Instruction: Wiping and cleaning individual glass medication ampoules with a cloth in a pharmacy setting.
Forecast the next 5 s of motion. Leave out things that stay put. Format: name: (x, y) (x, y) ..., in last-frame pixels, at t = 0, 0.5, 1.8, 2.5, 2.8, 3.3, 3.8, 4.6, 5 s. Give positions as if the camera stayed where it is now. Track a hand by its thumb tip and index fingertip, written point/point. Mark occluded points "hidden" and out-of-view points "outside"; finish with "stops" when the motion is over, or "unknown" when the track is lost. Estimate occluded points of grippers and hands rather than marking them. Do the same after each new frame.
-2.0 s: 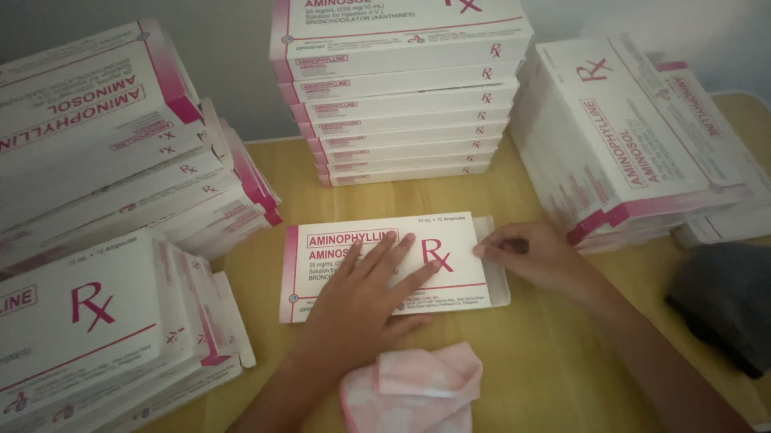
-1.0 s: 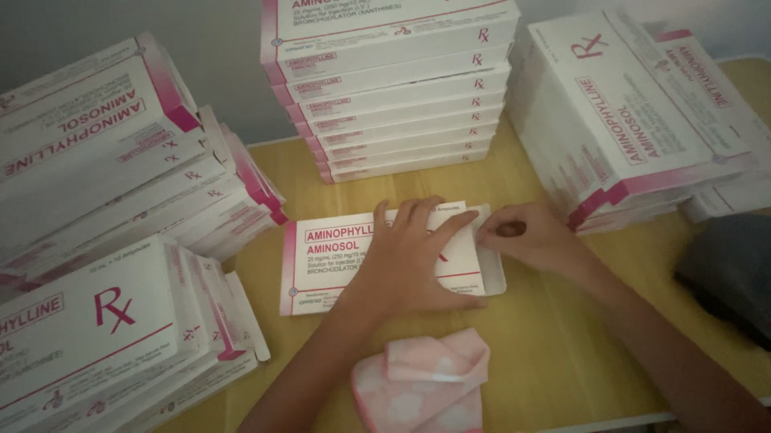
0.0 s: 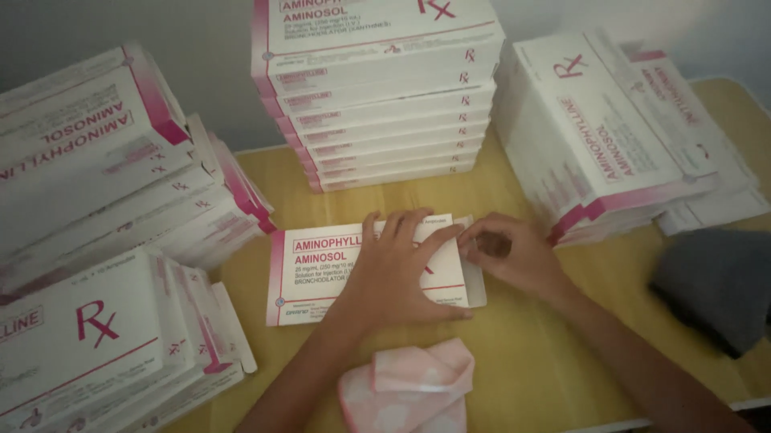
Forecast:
white and pink Aminophylline carton: (371, 271) (369, 270) (359, 269) (351, 275) (348, 277) (345, 271) (351, 266) (320, 107) (267, 111)
clear plastic ampoule tray: hidden hidden (494, 265) (497, 285) (518, 295) (558, 307) (600, 324) (469, 283) (428, 269)
left hand: (466, 320)/(458, 225) (465, 320)/(457, 221) (456, 326)/(449, 219) (437, 345)/(448, 241) (435, 351)/(445, 241) (428, 346)/(443, 241) (431, 338)/(442, 221) (402, 113)/(243, 44) (330, 63)/(189, 61)
right hand: (465, 255)/(465, 246) (468, 261)/(467, 238) (532, 260)/(531, 254) (523, 294)/(518, 274) (572, 306)/(559, 292) (639, 331)/(636, 330) (680, 345)/(681, 346) (530, 287)/(543, 258) (484, 275)/(512, 240)

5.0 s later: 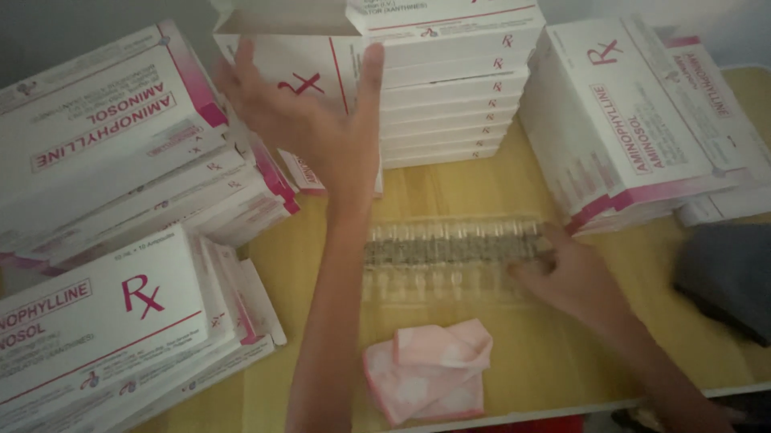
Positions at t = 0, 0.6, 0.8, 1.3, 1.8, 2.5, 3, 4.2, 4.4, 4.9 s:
white and pink Aminophylline carton: (308, 102) (307, 114) (311, 114) (319, 122) stops
clear plastic ampoule tray: (452, 260) (429, 245) (425, 247) (422, 241) (425, 242) (455, 270) (459, 265) (446, 273) (441, 269) (452, 261)
pink cloth: (428, 370) (428, 370) (428, 370) (428, 370) (428, 370) (428, 370) (434, 379) (358, 382) (362, 377) (356, 369)
left hand: (378, 58)/(247, 55) (390, 108)/(306, 71) (381, 97)/(325, 49) (388, 146)/(349, 99) (425, 293)/(410, 209) (444, 324)/(465, 246) (457, 385)/(462, 352) (380, 291)/(370, 270) (381, 292)/(367, 287) (376, 284)/(356, 267)
right hand: (508, 268)/(535, 235) (484, 247)/(511, 213) (480, 247)/(506, 212) (479, 243)/(507, 206) (494, 242)/(509, 203) (499, 308)/(499, 228) (484, 326)/(488, 242) (506, 291)/(506, 233) (490, 295)/(481, 213) (502, 313)/(519, 247)

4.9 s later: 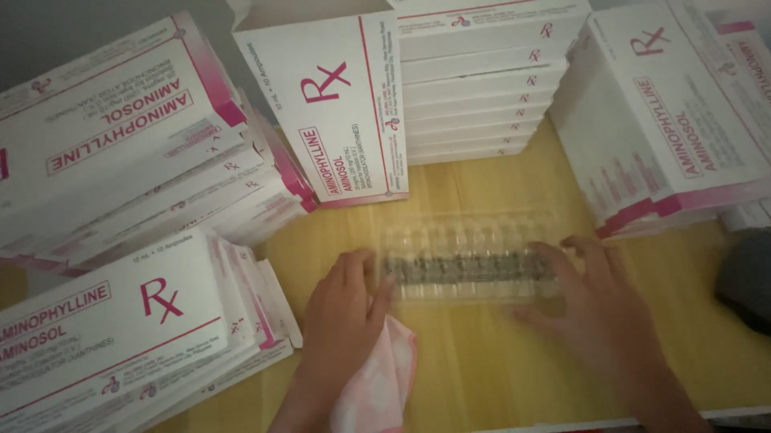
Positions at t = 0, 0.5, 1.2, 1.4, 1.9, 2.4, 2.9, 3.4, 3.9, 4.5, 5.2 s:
clear plastic ampoule tray: (467, 259) (461, 257) (463, 233) (464, 226) (463, 223) (459, 227) (453, 236) (449, 241) (456, 242) stops
pink cloth: (373, 375) (373, 375) (373, 375) (373, 375) (373, 375) (373, 375) (373, 375) (373, 375) (386, 367) (366, 367) (444, 221)
glass ampoule: (390, 265) (390, 265) (390, 265) (390, 265) (390, 265) (390, 265) (390, 265) (390, 265) (379, 259) (368, 259) hidden
left hand: (389, 283)/(368, 264) (375, 250)/(365, 231) (379, 245)/(371, 223) (379, 239)/(373, 217) (376, 239)/(360, 199) (374, 241)/(365, 208) (370, 246)/(357, 203) (367, 252)/(349, 202) (417, 350)/(375, 289) (370, 350)/(362, 298) (448, 213)/(450, 182)
right hand: (520, 313)/(539, 245) (544, 274)/(557, 251) (554, 217)/(564, 211) (549, 210)/(556, 203) (555, 205)/(552, 196) (543, 219)/(552, 199) (538, 233)/(545, 205) (529, 246)/(554, 187) (396, 240)/(378, 237) (381, 228)/(378, 227) (458, 236)/(450, 210)

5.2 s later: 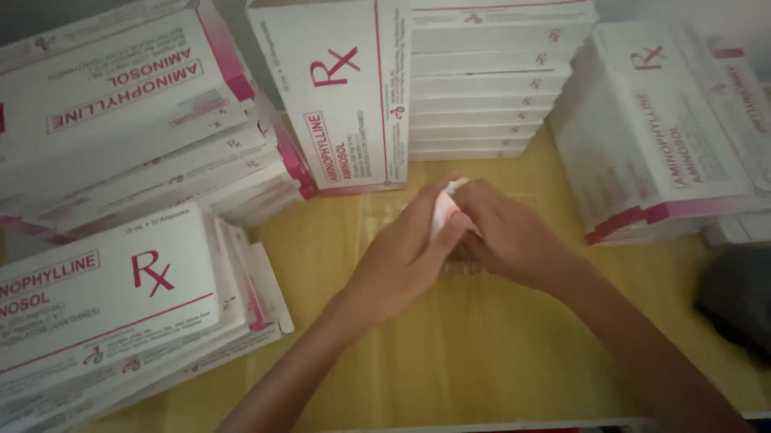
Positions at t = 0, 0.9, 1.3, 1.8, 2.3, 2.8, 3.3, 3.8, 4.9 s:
pink cloth: (447, 214) (419, 230) (441, 255) (432, 254) (428, 244) (449, 262) (426, 263) (446, 264) (403, 264)
left hand: (452, 205)/(454, 176) (433, 227)/(433, 190) (449, 266)/(458, 223) (442, 261)/(444, 225) (461, 278)/(501, 252) (467, 274)/(473, 237) (443, 244)/(446, 219) (456, 277)/(461, 241) (420, 234)/(430, 226)
right hand: (458, 232)/(452, 205) (453, 253)/(455, 236) (464, 255)/(463, 243) (475, 274)/(460, 257) (483, 256)/(492, 252) (475, 262)/(481, 253) (476, 266)/(470, 255) (473, 263)/(479, 249) (467, 258)/(480, 254)

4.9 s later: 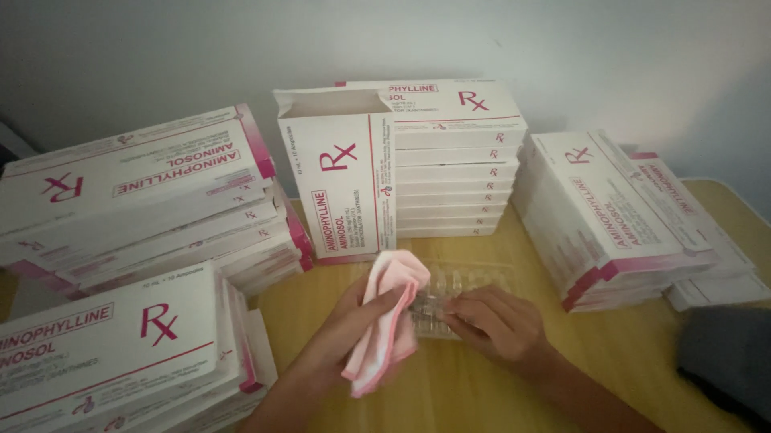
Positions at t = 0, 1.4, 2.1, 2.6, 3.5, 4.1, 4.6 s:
pink cloth: (387, 319) (390, 325) (429, 328) (437, 318) (385, 347) (406, 316) (419, 320)
glass ampoule: (428, 307) (432, 311) hidden hidden (412, 334) (446, 311) hidden
left hand: (401, 287)/(412, 284) (404, 303)/(411, 293) (422, 329)/(423, 306) (438, 339)/(442, 289) (416, 311)/(428, 321) (417, 304)/(422, 283) (429, 329)/(426, 300)
right hand: (445, 314)/(456, 307) (449, 320)/(453, 311) (454, 330)/(457, 320) (459, 324)/(460, 310) (443, 334)/(455, 324) (453, 313)/(458, 309) (463, 335)/(466, 328)

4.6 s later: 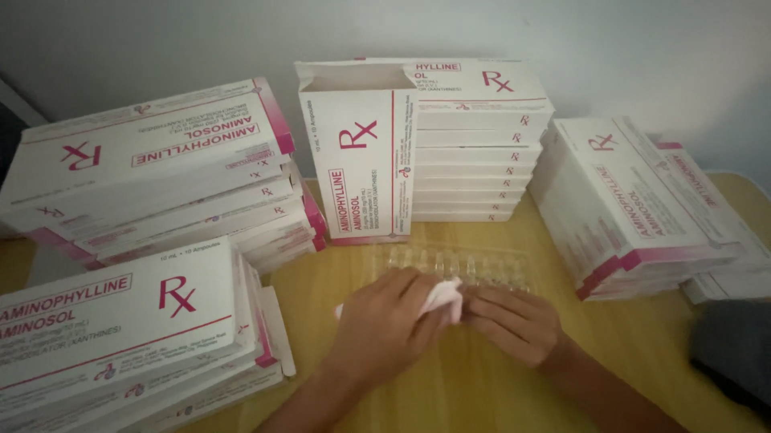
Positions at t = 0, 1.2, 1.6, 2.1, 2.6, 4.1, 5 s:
pink cloth: (434, 302) (443, 301) (440, 308) (438, 312) (427, 307) (406, 331) (364, 268)
left hand: (443, 311)/(441, 282) (448, 316)/(464, 270) (445, 320)/(463, 280) (447, 325)/(464, 284) (446, 297)/(448, 272) (436, 292)/(441, 305) (395, 252)/(362, 227)
right hand: (476, 319)/(480, 312) (472, 304)/(478, 295) (477, 320)/(474, 305) (474, 320)/(472, 308) (471, 321)/(468, 309) (484, 320)/(474, 308) (454, 270)/(445, 258)

